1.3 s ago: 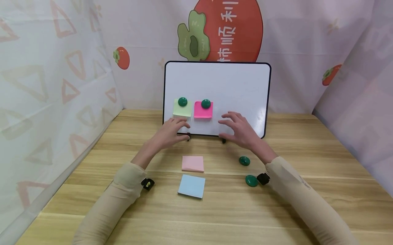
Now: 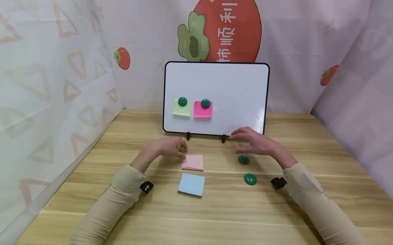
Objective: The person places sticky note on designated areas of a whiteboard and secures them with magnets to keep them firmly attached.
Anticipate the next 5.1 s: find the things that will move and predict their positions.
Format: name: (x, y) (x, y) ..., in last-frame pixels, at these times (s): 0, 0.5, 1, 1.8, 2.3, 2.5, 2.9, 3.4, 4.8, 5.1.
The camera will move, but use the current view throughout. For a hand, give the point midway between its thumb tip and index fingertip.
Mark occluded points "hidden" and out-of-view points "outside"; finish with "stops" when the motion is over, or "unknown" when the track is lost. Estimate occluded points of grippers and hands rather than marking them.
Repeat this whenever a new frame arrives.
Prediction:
light pink sticky note: (193, 163) (193, 163) (191, 161) (192, 159) (192, 159) (192, 159) (192, 159) (193, 158) (214, 129) (219, 123)
round green magnet: (244, 159) (244, 159) (244, 159) (244, 159) (243, 160) (243, 159) (243, 158) (242, 157) (234, 131) (232, 126)
left hand: (186, 155) (186, 159) (183, 160) (182, 158) (183, 157) (183, 157) (183, 157) (184, 155) (205, 132) (210, 125)
right hand: (233, 146) (236, 153) (238, 157) (242, 162) (243, 163) (242, 161) (242, 161) (240, 159) (232, 134) (231, 127)

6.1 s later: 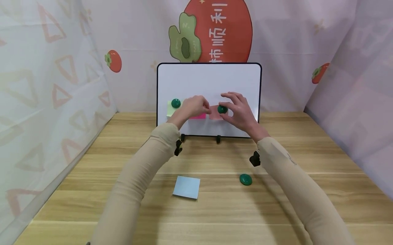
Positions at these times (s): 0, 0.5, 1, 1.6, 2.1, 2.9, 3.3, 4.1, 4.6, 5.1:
light blue sticky note: (187, 187) (187, 187) (187, 187) (187, 187) (187, 187) (187, 187) (187, 187) (187, 187) (188, 177) (186, 176)
left hand: (210, 113) (210, 109) (210, 108) (208, 107) (208, 108) (202, 119) (198, 139) (187, 175) (183, 174) (178, 173)
right hand: (220, 110) (217, 106) (215, 104) (217, 103) (218, 104) (223, 124) (226, 136) (229, 162) (235, 172) (241, 175)

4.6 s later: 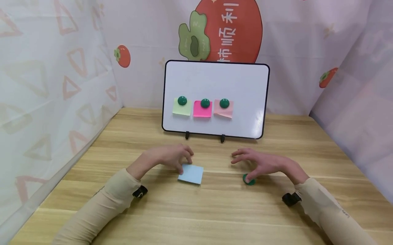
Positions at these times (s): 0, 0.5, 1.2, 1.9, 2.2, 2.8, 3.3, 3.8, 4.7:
light blue sticky note: (191, 174) (190, 173) (194, 169) (204, 148) (211, 137) (230, 119) (239, 113) stops
round green magnet: (249, 179) (249, 179) (249, 179) (249, 179) (248, 179) (247, 178) (244, 176) (243, 170) (238, 131)
left hand: (186, 170) (182, 170) (184, 168) (194, 153) (201, 141) (221, 121) (232, 111) (235, 106) (233, 107)
right hand: (239, 172) (245, 175) (247, 177) (249, 181) (248, 181) (246, 180) (243, 177) (242, 173) (239, 133)

